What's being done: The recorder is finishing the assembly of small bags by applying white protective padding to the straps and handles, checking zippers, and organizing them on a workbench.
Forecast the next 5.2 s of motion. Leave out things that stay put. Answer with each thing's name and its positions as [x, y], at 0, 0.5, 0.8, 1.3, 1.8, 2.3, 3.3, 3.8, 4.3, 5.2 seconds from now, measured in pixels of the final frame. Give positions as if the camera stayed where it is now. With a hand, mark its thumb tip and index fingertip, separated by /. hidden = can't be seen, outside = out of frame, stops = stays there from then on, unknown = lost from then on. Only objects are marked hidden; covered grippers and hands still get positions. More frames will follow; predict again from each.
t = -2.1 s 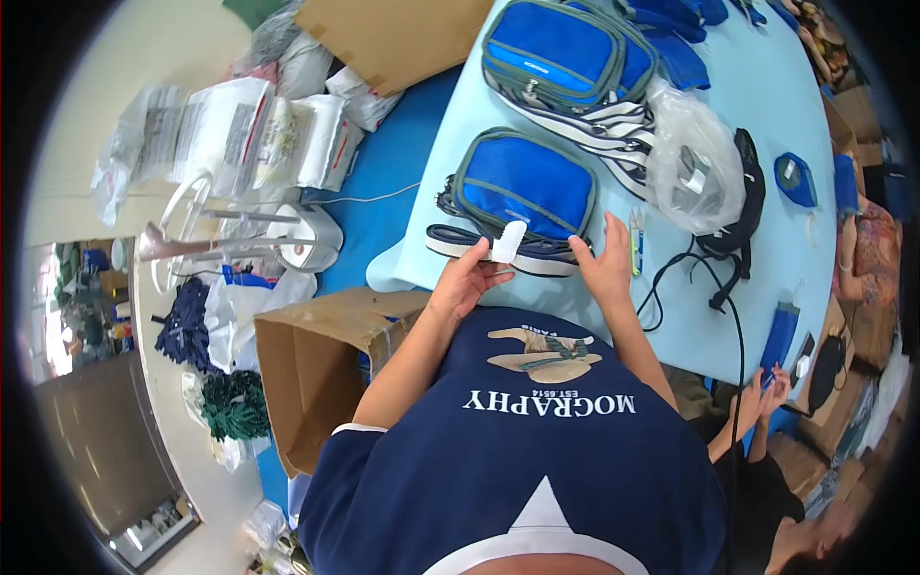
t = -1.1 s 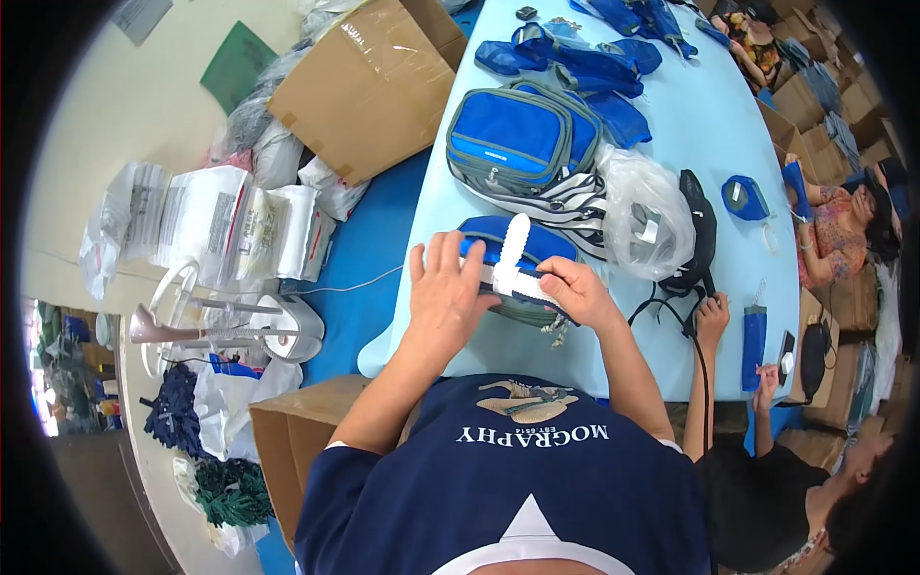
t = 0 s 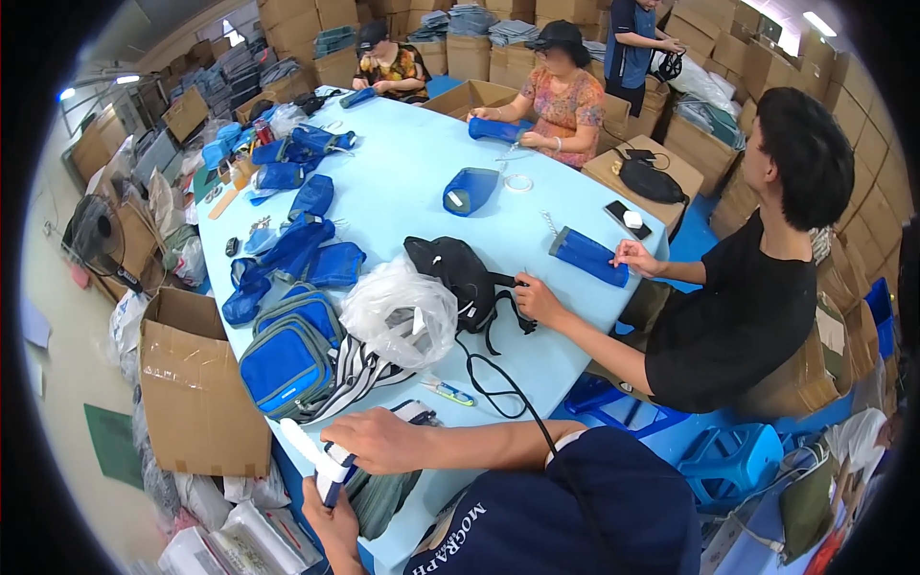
blue and gray shoulder bag with striped strap: [377, 479] [374, 476] [379, 463] [378, 473] [381, 484] [381, 466] [383, 474] [375, 473] [312, 503] [346, 478]
left hand: [337, 484]/[332, 486] [333, 486]/[319, 477] [362, 478]/[338, 460] [355, 490]/[342, 486] [352, 502]/[338, 511] [371, 463]/[339, 457] [369, 486]/[350, 473] [347, 468]/[330, 462] [283, 480]/[273, 472] [336, 472]/[324, 461]
right hand: [359, 452]/[331, 434] [360, 452]/[358, 440] [360, 465]/[355, 450] [355, 470]/[355, 458] [360, 464]/[353, 457] [372, 456]/[357, 436] [359, 480]/[360, 460] [372, 469]/[351, 448] [397, 419]/[395, 416] [342, 440]/[315, 429]

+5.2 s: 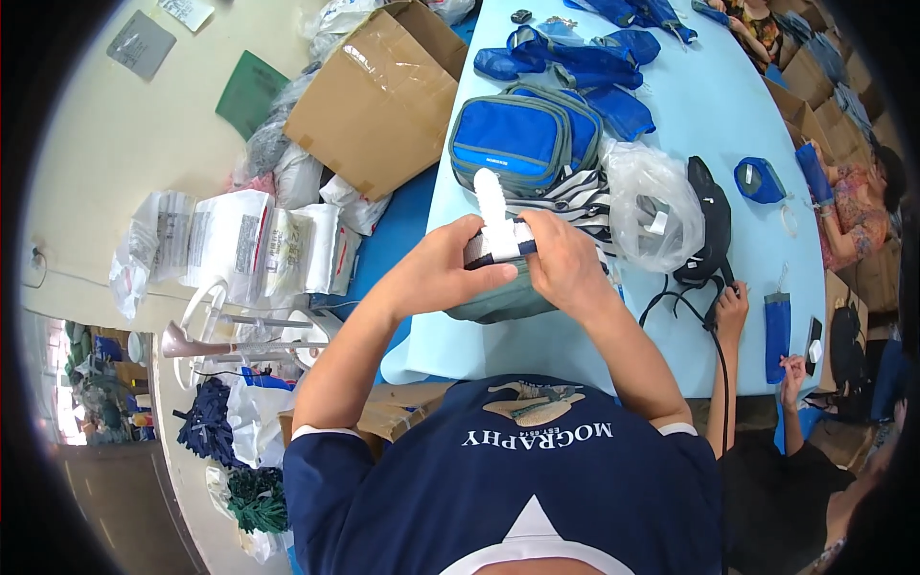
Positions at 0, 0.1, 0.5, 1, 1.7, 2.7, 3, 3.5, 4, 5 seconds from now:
blue and gray shoulder bag with striped strap: [506, 283] [504, 286] [511, 291] [510, 303] [475, 289] [532, 311] [518, 310] [525, 338] [435, 467] hidden
left hand: [515, 274]/[500, 249] [520, 265]/[494, 247] [534, 233]/[516, 222] [535, 280]/[514, 261] [557, 301]/[533, 268] [551, 302]/[525, 274] [560, 305]/[542, 271] [551, 313]/[513, 279] [440, 461]/[413, 427] [310, 354]/[305, 350]
right hand: [535, 248]/[528, 216] [533, 247]/[530, 217] [524, 232]/[528, 203] [543, 267]/[532, 230] [556, 235]/[547, 239] [542, 255]/[540, 254] [593, 259]/[572, 239] [516, 291]/[515, 266] [519, 307]/[502, 249] [553, 322]/[555, 306]

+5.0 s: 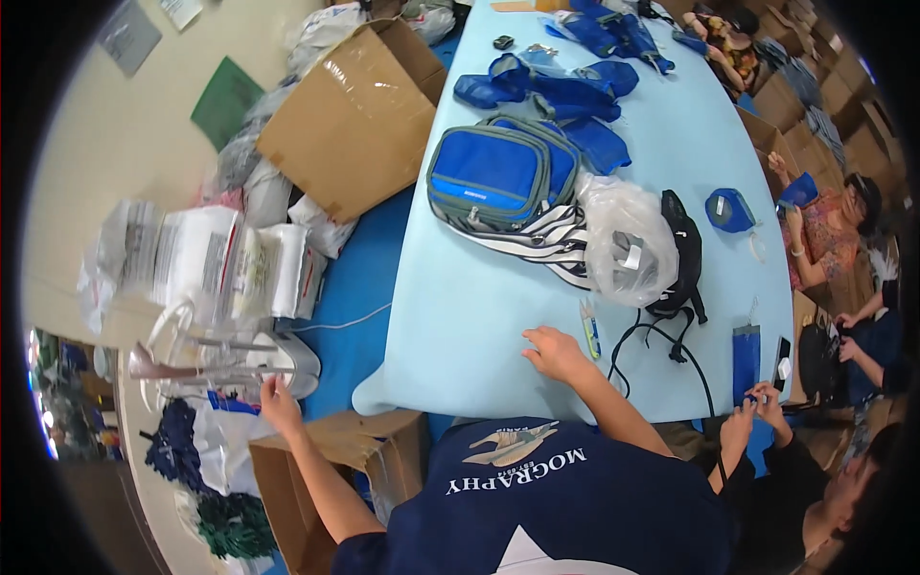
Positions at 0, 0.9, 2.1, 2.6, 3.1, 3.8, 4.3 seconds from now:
blue and gray shoulder bag with striped strap: [486, 174] [487, 173] [198, 350] [328, 424] [323, 370] [482, 300] [506, 251]
left hand: [280, 380]/[275, 376] [444, 162]/[440, 162] [298, 330]/[308, 273] [175, 355]/[201, 338] [245, 318]/[267, 306] [420, 247]/[428, 260] [441, 334]/[437, 321]
right hand: [528, 352]/[529, 336] [541, 361]/[548, 351] [563, 314]/[575, 278] [519, 392]/[430, 357] [539, 253]/[526, 265] [576, 342]/[543, 326] [549, 287]/[547, 284]

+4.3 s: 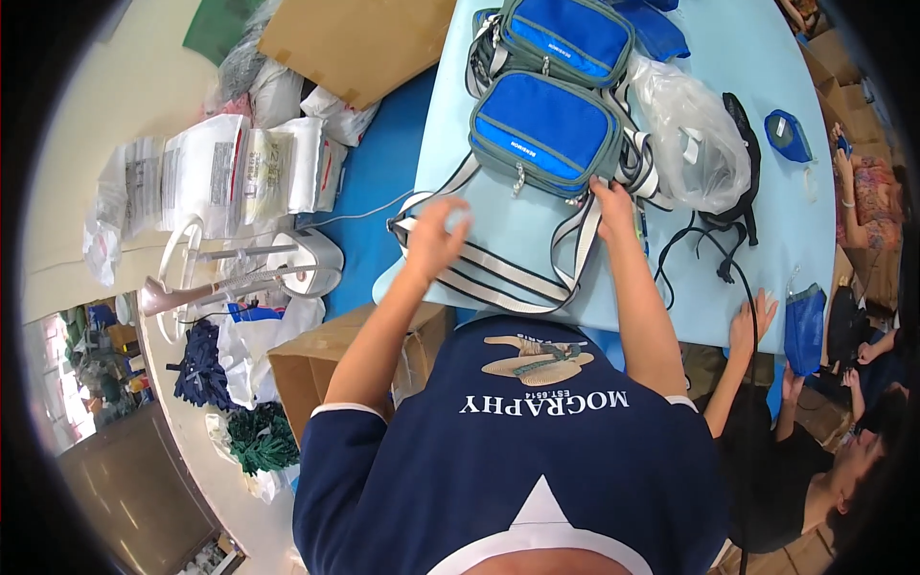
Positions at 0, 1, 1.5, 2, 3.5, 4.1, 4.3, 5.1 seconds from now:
left hand: [471, 221]/[466, 207] [480, 321]/[477, 311] [469, 280]/[477, 274] [473, 288]/[475, 286] [520, 295]/[510, 289] stops
right hand: [593, 176]/[591, 172] [557, 320]/[563, 304] [542, 309]/[546, 301] [612, 311]/[616, 302] [604, 344]/[604, 344] [562, 308]/[568, 294] [539, 304]/[550, 280] [528, 305]/[535, 276]

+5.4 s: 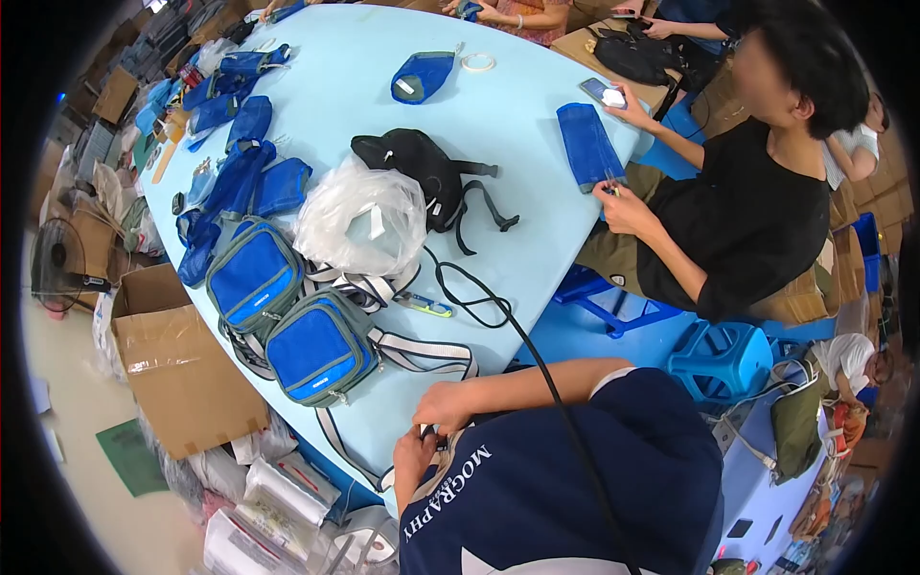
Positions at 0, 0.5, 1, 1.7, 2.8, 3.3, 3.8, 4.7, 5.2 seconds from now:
blue and gray shoulder bag with striped strap: [321, 351] [321, 348] [321, 349] [321, 348] [320, 355] [314, 361] [318, 363] [312, 377] [309, 376]
left hand: [433, 430]/[426, 431] [435, 433]/[428, 437] [429, 440]/[422, 444] [409, 481]/[415, 468] [431, 452]/[432, 438] [388, 468]/[378, 453] [379, 469]/[351, 461] [356, 459]/[353, 442] [356, 453]/[367, 435]
right hand: [447, 434]/[429, 425] [446, 423]/[441, 419] [455, 414]/[449, 411] [459, 411]/[457, 403] [448, 406]/[453, 394] [455, 389]/[469, 383] [490, 384]/[500, 365] [405, 456]/[392, 443] [382, 443]/[380, 436]

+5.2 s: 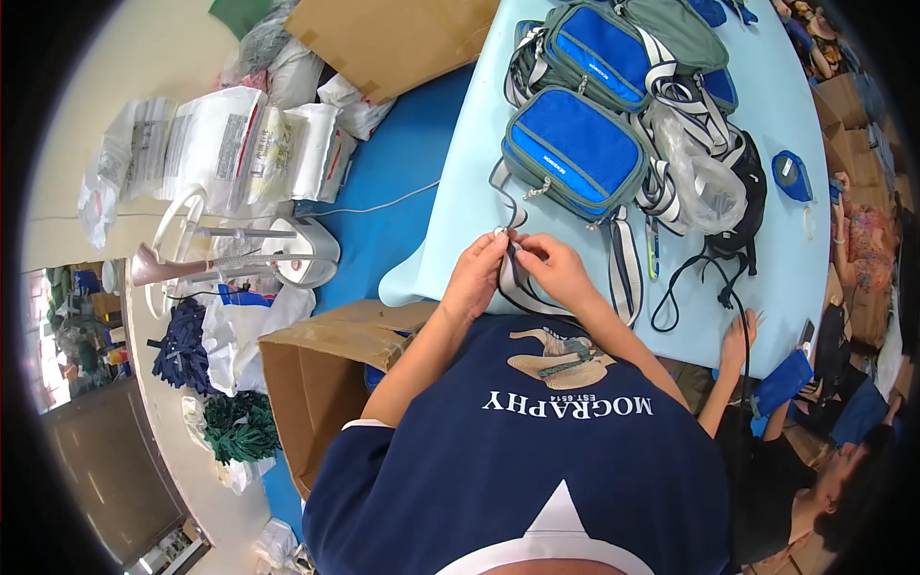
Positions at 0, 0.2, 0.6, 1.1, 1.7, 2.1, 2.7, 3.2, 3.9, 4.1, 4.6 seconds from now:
yellow-green and blue thread snips: [653, 247] [653, 247] [653, 247] [653, 247] [652, 242] [650, 254] [528, 275] [491, 260] [482, 260] [481, 259] [649, 259]
left hand: [500, 231]/[519, 235] [501, 221]/[514, 231] [483, 236]/[510, 245] [506, 252]/[521, 262] [471, 233]/[466, 233] [472, 248]/[463, 244] [465, 253]/[468, 247] [464, 253]/[462, 251] [461, 256]/[459, 256] [461, 255]/[458, 256] [468, 253]/[456, 243]
right hand: [521, 257]/[523, 250] [516, 271]/[529, 263] [511, 280]/[522, 272] [522, 255]/[522, 260] [646, 261]/[658, 249] [643, 268]/[658, 265] [541, 286]/[544, 265] [501, 272]/[509, 259] [495, 269]/[504, 261] [495, 267]/[503, 261] [638, 270]/[649, 259]

